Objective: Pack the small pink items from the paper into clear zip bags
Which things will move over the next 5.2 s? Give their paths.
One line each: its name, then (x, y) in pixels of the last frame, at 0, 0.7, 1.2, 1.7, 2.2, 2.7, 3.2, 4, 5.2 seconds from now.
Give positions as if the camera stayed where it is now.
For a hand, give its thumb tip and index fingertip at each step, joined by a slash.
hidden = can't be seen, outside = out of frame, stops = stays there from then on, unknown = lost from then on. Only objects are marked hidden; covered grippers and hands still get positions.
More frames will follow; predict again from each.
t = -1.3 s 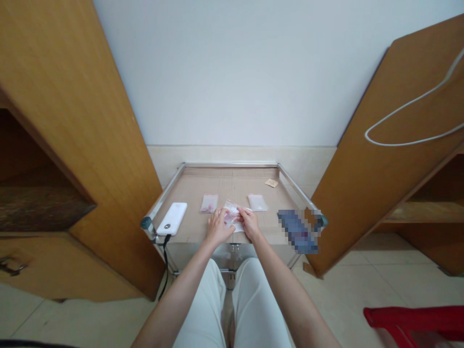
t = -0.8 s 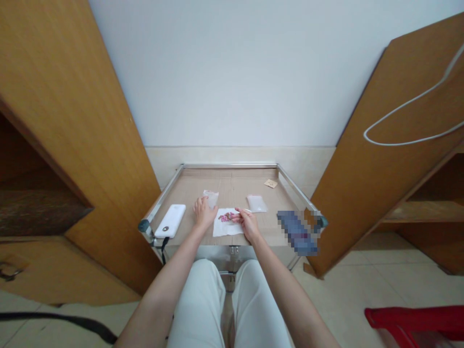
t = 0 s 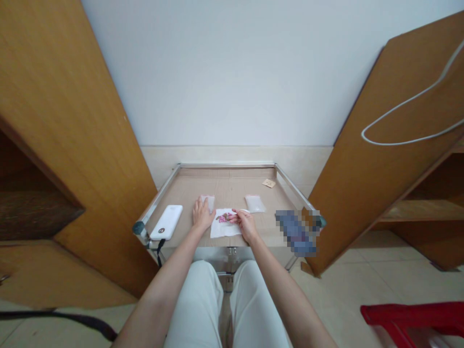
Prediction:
clear zip bag: (207, 203) (207, 204) (205, 206) (198, 206) stops
clear zip bag: (254, 203) (254, 203) (254, 203) (251, 202) (251, 202) (253, 199) (224, 205) (219, 220) (218, 221)
left hand: (214, 209)/(207, 198) (214, 211)/(209, 200) (210, 215)/(203, 203) (202, 219)/(204, 214) stops
right hand: (236, 210)/(232, 210) (237, 209)/(232, 211) (235, 211)/(231, 212) (250, 200)/(249, 198) (254, 205)/(256, 201) (257, 194)/(256, 190) (229, 213)/(227, 206) (224, 216)/(221, 211) (223, 215)/(224, 218)

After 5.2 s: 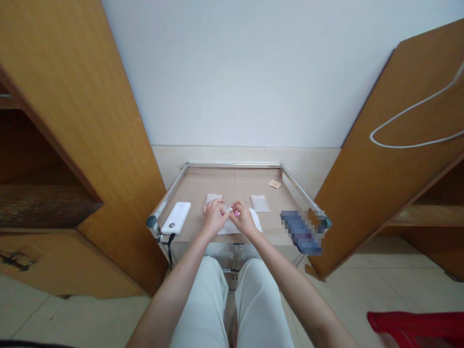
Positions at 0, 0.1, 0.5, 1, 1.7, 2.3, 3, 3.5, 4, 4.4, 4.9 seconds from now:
left hand: (226, 212)/(225, 216) (226, 212)/(225, 216) (227, 213)/(226, 218) (229, 216)/(231, 212) (230, 221)/(230, 203) (228, 218)/(223, 206) (224, 217)/(218, 206) stops
right hand: (232, 212)/(232, 215) (232, 212)/(234, 214) (233, 214)/(230, 213) (229, 216)/(224, 210) (232, 214)/(231, 214) (243, 216)/(239, 217) (236, 207)/(235, 207) (231, 204)/(228, 205) (239, 216)/(238, 218) (239, 211)/(239, 212) (232, 205)/(230, 207)

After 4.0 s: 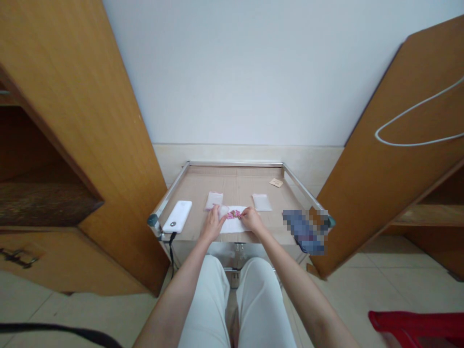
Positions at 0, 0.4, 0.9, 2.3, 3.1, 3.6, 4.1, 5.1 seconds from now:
right hand: (241, 215)/(239, 217) (241, 210)/(240, 210) (234, 203)/(232, 206) (234, 203)/(231, 205) (241, 208)/(239, 208) (235, 204)/(232, 205) (240, 208)/(237, 210) (239, 207)/(237, 209)

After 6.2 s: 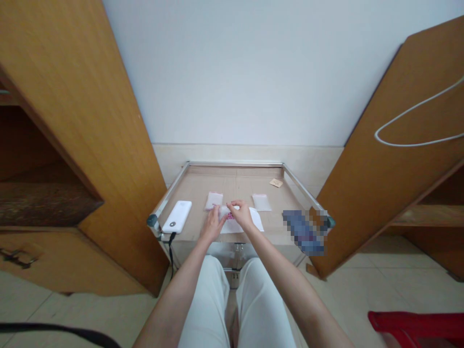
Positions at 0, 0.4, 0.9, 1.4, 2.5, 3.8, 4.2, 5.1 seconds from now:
clear zip bag: (225, 213) (224, 214) (227, 212) (231, 218) (232, 226) stops
left hand: (225, 216)/(221, 206) (225, 216)/(221, 207) (226, 209)/(224, 203) (228, 205)/(229, 207) (228, 213)/(228, 216) (234, 217)/(234, 219) (236, 219)/(234, 220) (231, 214)/(232, 216)
right hand: (229, 204)/(228, 207) (225, 211)/(224, 213) (233, 205)/(233, 209) (239, 205)/(238, 207) (239, 213)/(240, 218) (235, 218)/(235, 219) (234, 219)/(235, 220) (237, 213)/(236, 220)

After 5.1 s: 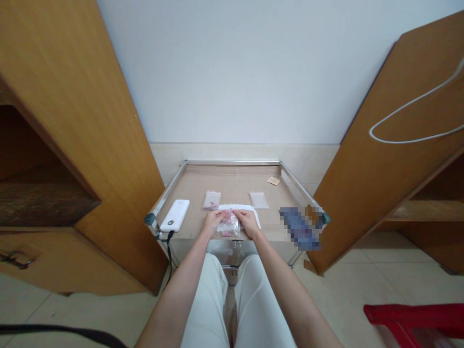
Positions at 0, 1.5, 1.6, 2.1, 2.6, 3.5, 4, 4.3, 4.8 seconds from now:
clear zip bag: (228, 225) (214, 199) stops
clear zip bag: (260, 200) (260, 200) (260, 200) (260, 200) (257, 198) (243, 203) (233, 206) (231, 208) (225, 216)
left hand: (228, 211)/(229, 213) (209, 203)/(210, 199) (209, 202)/(209, 198) (221, 210)/(221, 216) (219, 211)/(220, 216) (217, 210)/(219, 214) (223, 208)/(219, 201) (221, 211)/(226, 211) (226, 206)/(227, 209)
right hand: (234, 211)/(233, 217) (240, 205)/(238, 202) (240, 205)/(238, 203) (238, 207)/(236, 206) (254, 203)/(260, 194) unknown

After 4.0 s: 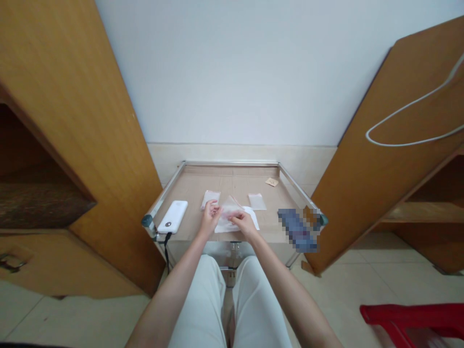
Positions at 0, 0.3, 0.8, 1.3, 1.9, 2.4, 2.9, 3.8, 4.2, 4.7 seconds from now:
clear zip bag: (231, 208) (229, 210) (223, 218) (223, 221) (224, 217) (223, 217) (223, 218) (219, 214) stops
left hand: (221, 209)/(217, 203) (219, 213)/(224, 212) (224, 208)/(225, 211) (225, 214)/(225, 218) (223, 214)/(222, 219) (224, 221)/(227, 211) (227, 224)/(227, 209) (223, 218)/(218, 208) stops
right hand: (229, 218)/(230, 218) (226, 219)/(226, 215) (225, 216)/(222, 211) (228, 215)/(226, 217) (231, 215)/(230, 214) (226, 222)/(224, 211) (227, 219)/(226, 214) (235, 212)/(237, 215) (233, 213)/(237, 217) (236, 207)/(235, 208)

